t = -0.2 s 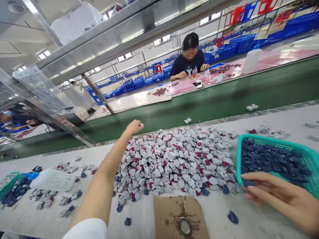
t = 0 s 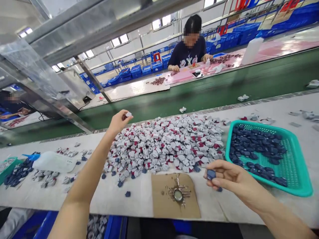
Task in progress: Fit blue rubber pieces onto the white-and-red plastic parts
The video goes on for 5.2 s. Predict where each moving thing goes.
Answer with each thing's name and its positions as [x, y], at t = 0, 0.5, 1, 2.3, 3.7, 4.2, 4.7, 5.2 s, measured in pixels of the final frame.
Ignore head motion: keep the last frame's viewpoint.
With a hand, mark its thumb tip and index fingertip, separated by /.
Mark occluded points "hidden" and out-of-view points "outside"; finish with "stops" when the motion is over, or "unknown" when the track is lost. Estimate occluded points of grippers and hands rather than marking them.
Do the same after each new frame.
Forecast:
white-and-red plastic part: [129, 115] [132, 213] [133, 218] [137, 233] hidden hidden hidden hidden
blue rubber piece: [211, 175] [180, 195] [178, 197] [168, 214] hidden hidden hidden hidden
white-and-red plastic part: [183, 110] [183, 110] [183, 110] [183, 110] [183, 110] [153, 120] [114, 133] [154, 198]
blue rubber piece: hidden hidden hidden hidden hidden hidden [235, 152] [182, 192]
left hand: [132, 118]/[131, 117] [145, 206]/[149, 193] [153, 209]/[155, 197] [168, 225]/[164, 213] unknown
right hand: [211, 176]/[206, 170] [182, 196]/[182, 198] [182, 198]/[180, 202] [166, 220]/[172, 223] unknown

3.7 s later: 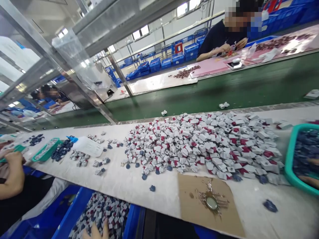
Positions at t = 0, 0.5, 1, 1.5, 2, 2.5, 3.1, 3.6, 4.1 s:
white-and-red plastic part: [164, 113] [153, 118] [138, 124] [172, 198] [190, 198] [191, 201] [196, 206] [197, 218] [199, 217]
blue rubber piece: hidden hidden [312, 165] [222, 199] [211, 199] [204, 203] [202, 221] [203, 229] [209, 232]

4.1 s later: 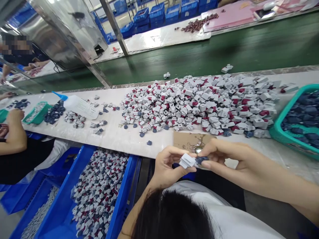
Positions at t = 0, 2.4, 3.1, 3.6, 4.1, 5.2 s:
white-and-red plastic part: [167, 75] [126, 132] [128, 133] [170, 141] [166, 144] [174, 149]
white-and-red plastic part: [227, 68] [186, 59] [191, 138] stops
left hand: [196, 169]/[188, 156] [129, 129]/[127, 131] [132, 128]/[126, 130] [171, 143]/[166, 137] [170, 146]/[163, 141] [178, 152]/[173, 148]
right hand: [202, 163]/[202, 164] [179, 63]/[181, 60] [209, 65]/[201, 52] [282, 134]/[290, 126] [285, 131]/[297, 128] [209, 151]/[201, 148]

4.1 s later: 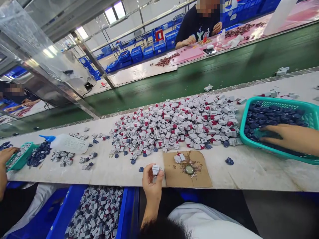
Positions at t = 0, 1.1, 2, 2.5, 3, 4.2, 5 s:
white-and-red plastic part: [156, 170] [163, 175] [162, 173] [165, 173] [163, 176] [173, 187] hidden
blue rubber piece: hidden [192, 167] [190, 169] [189, 169] [182, 171] [182, 184] hidden
left hand: [160, 170]/[154, 166] [167, 176]/[163, 173] [166, 175]/[162, 171] [169, 177]/[164, 170] [167, 179]/[163, 172] [180, 189]/[176, 188] [96, 210]/[95, 212]
right hand: [254, 137]/[262, 132] [194, 171]/[189, 167] [186, 182]/[183, 187] [193, 170]/[191, 171] [183, 172]/[181, 172] [160, 150]/[156, 160] unknown

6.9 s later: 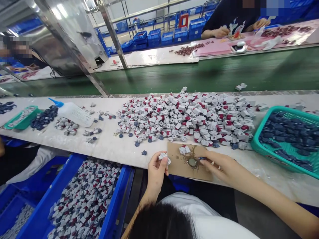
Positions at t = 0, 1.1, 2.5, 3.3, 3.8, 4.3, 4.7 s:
white-and-red plastic part: [164, 157] [170, 163] [95, 189] hidden hidden hidden hidden
blue rubber piece: [202, 159] [191, 161] hidden hidden hidden hidden hidden
white-and-red plastic part: [183, 90] [183, 90] [183, 90] [183, 90] [160, 107] [139, 123] [144, 144]
left hand: [167, 156]/[166, 153] [174, 167]/[170, 159] [107, 180]/[104, 178] [143, 92]/[142, 89] [146, 87]/[144, 86] [138, 115]/[144, 119] [152, 142]/[150, 143]
right hand: [202, 160]/[195, 159] [194, 164]/[191, 164] unknown

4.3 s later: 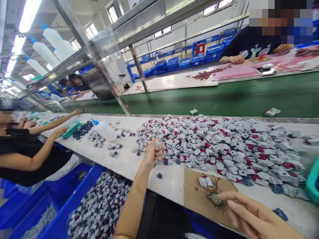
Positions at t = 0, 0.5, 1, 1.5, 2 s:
white-and-red plastic part: [157, 145] [161, 167] [170, 178] [180, 184] [200, 191]
blue rubber piece: hidden [226, 207] [237, 201] [224, 199] [209, 196]
left hand: [157, 137]/[162, 141] [169, 167]/[167, 167] [168, 169]/[174, 173] [179, 180]/[183, 181] [204, 195]/[203, 188]
right hand: [222, 198]/[213, 200] [225, 202]/[212, 195] [234, 195]/[225, 188] [223, 202]/[221, 197] [209, 201]/[201, 192]

